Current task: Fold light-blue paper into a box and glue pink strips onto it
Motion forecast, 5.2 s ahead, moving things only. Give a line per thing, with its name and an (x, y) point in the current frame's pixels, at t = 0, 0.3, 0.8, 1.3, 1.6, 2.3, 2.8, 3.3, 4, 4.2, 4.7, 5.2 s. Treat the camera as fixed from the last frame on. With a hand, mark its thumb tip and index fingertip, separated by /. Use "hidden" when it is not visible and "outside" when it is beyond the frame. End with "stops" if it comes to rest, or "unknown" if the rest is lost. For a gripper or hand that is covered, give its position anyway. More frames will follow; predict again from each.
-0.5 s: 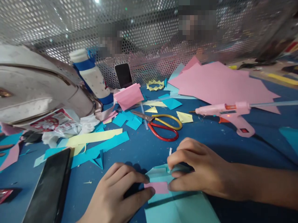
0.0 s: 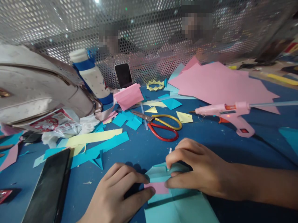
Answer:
small white strip of tape: (170, 151) (171, 157) (173, 144) (169, 189) (169, 191) (167, 190) hidden hidden hidden hidden hidden hidden
left hand: (148, 189)/(156, 188) (146, 189)/(156, 190) (146, 192)/(157, 191) (148, 190)/(156, 189) (147, 189)/(155, 189) (149, 191)/(152, 190) (152, 193)/(155, 192) (151, 196)/(154, 194) (150, 196)/(158, 194) (149, 195)/(158, 194) (148, 193)/(158, 193) (149, 197)/(158, 194)
right hand: (177, 175)/(171, 185) (176, 150)/(169, 154) (180, 148)/(176, 149) (175, 194)/(177, 200) (174, 190)/(180, 198) (175, 189)/(179, 197) (167, 185)/(168, 190) (168, 191)/(171, 197) (167, 184)/(174, 193) (166, 182)/(174, 193) (162, 181)/(171, 190) (167, 179)/(176, 189)

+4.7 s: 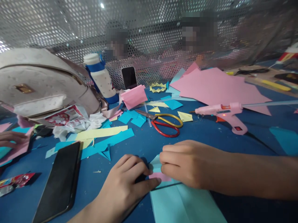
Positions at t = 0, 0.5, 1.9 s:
right hand: (166, 169)/(174, 176) (171, 166)/(179, 175) (180, 164)/(179, 172)

